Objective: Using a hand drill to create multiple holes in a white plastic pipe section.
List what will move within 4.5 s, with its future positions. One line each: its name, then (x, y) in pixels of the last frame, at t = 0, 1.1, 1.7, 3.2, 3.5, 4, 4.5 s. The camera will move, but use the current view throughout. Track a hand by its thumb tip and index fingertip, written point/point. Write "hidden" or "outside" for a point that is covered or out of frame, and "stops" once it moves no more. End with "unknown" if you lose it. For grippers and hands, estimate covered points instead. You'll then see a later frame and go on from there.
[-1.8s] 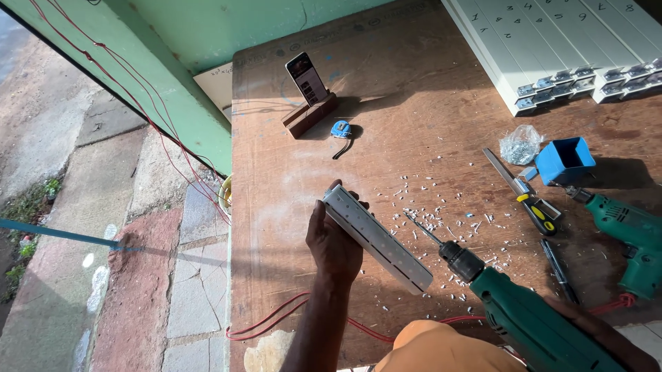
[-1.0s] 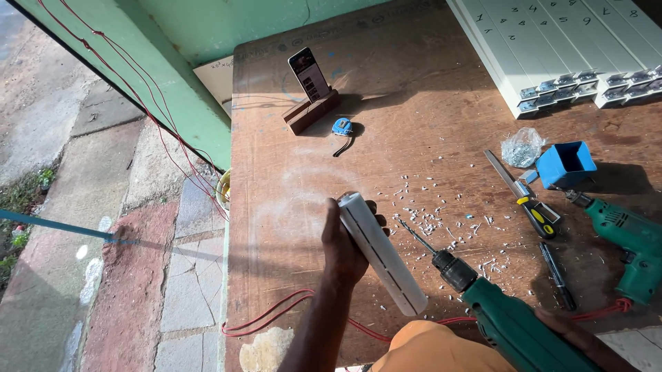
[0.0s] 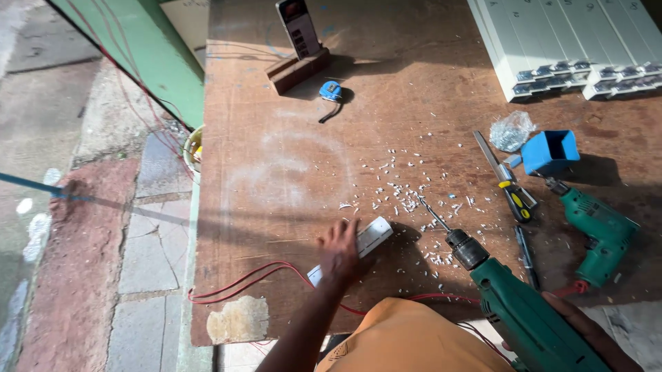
white plastic pipe section with marked lines: (358, 248) (374, 250) (377, 250) (384, 256) stops
large green drill with bit: (522, 315) (457, 281) (439, 240) (453, 248) (453, 247) (455, 242) (447, 244)
left hand: (377, 257)/(355, 219) (379, 265)/(367, 236) (381, 265)/(369, 237) (377, 267)/(376, 245) stops
right hand: (567, 342)/(546, 301) (454, 311)/(463, 257) (439, 266)/(437, 223) (463, 280)/(453, 234) (463, 277)/(454, 233) (467, 272)/(456, 230) (457, 274)/(447, 229)

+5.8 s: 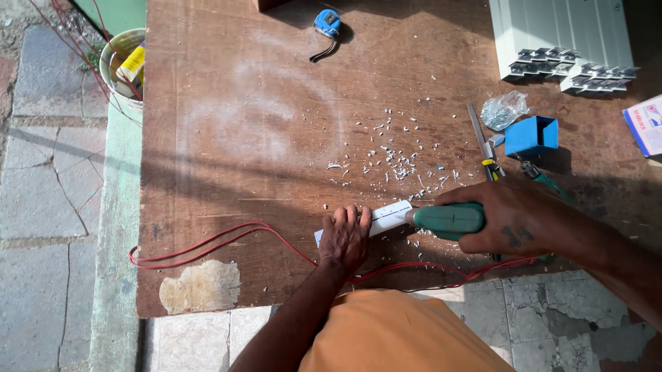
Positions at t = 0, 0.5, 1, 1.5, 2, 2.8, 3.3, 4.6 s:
large green drill with bit: (448, 220) (436, 233) (472, 261) (463, 258) (466, 264) (461, 250) (453, 255) (456, 264)
left hand: (361, 234)/(362, 210) (365, 233)/(367, 209) (374, 242)/(364, 206) (375, 243)/(363, 201) (374, 245)/(362, 202) (375, 240)/(363, 203) (375, 244)/(365, 205) (373, 246)/(365, 215)
right hand: (463, 249)/(440, 204) (444, 268)/(426, 215) (485, 300)/(471, 241) (468, 298)/(462, 240) (471, 301)/(465, 243) (470, 287)/(459, 234) (457, 287)/(440, 226) (465, 301)/(453, 242)

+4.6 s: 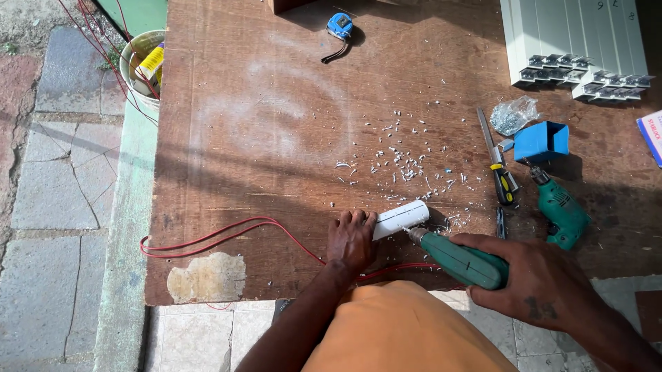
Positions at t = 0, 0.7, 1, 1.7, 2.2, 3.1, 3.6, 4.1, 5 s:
large green drill with bit: (461, 260) (464, 260) (462, 258) (465, 258) (462, 253) (453, 239) (495, 246) (475, 243) (465, 238)
right hand: (469, 297)/(458, 239) (473, 298)/(463, 241) (470, 294)/(460, 239) (473, 295)/(461, 237) (471, 291)/(460, 234) (464, 271)/(449, 222) (497, 282)/(484, 224) (482, 278)/(473, 226) (474, 274)/(459, 224)

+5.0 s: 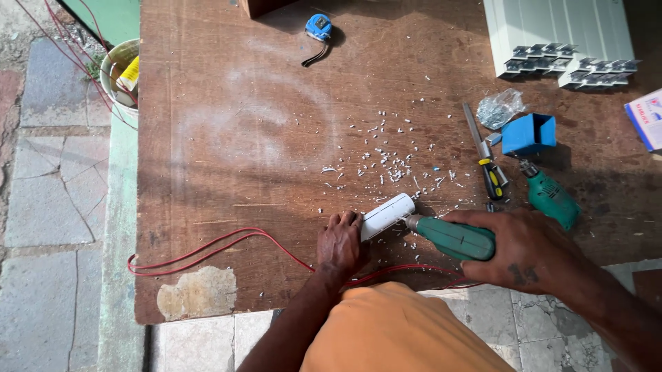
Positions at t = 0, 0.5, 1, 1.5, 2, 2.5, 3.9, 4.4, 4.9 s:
large green drill with bit: (452, 238) (477, 250) (460, 248) (450, 248) (442, 246) (426, 243) (444, 267) (427, 268) (461, 266)
left hand: (367, 248)/(360, 217) (370, 246)/(363, 214) (378, 246)/(368, 218) (379, 244)/(370, 216) (384, 244)/(370, 216) (373, 238)/(373, 219) (375, 247)/(364, 215) stops
right hand: (462, 273)/(447, 223) (489, 289)/(472, 230) (471, 284)/(456, 230) (462, 284)/(448, 230) (451, 283)/(440, 228) (438, 280)/(417, 226) (451, 305)/(440, 246) (442, 309)/(429, 245) (476, 310)/(464, 249)

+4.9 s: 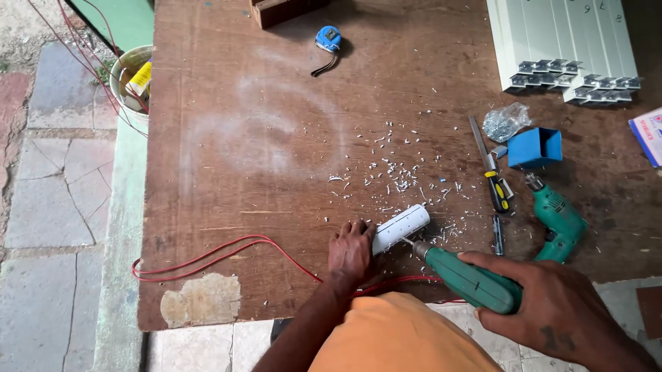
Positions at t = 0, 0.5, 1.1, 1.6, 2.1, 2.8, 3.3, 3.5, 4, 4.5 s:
white plastic pipe section with marked lines: (383, 238) (385, 238) (383, 239) (388, 240) (380, 240) (380, 215) (387, 228) (385, 231) (380, 232) (378, 231)
large green drill with bit: (469, 279) (463, 276) (456, 275) (443, 279) (499, 291) (528, 322) (473, 300) (468, 302) (460, 298) (457, 294)
left hand: (383, 261)/(372, 227) (382, 258)/(374, 226) (386, 262)/(374, 228) (382, 262)/(377, 229) (383, 263)/(362, 219) (366, 231)/(371, 201) (379, 251)/(370, 219) (376, 254)/(366, 211) (378, 251)/(365, 222) (374, 249)/(363, 223)
right hand: (484, 324)/(472, 262) (470, 316)/(463, 257) (465, 310)/(456, 253) (456, 317)/(442, 254) (500, 332)/(503, 266) (526, 363)/(531, 299) (475, 338)/(477, 276) (468, 340)/(473, 279) (460, 336)/(464, 279) (457, 332)/(460, 273)

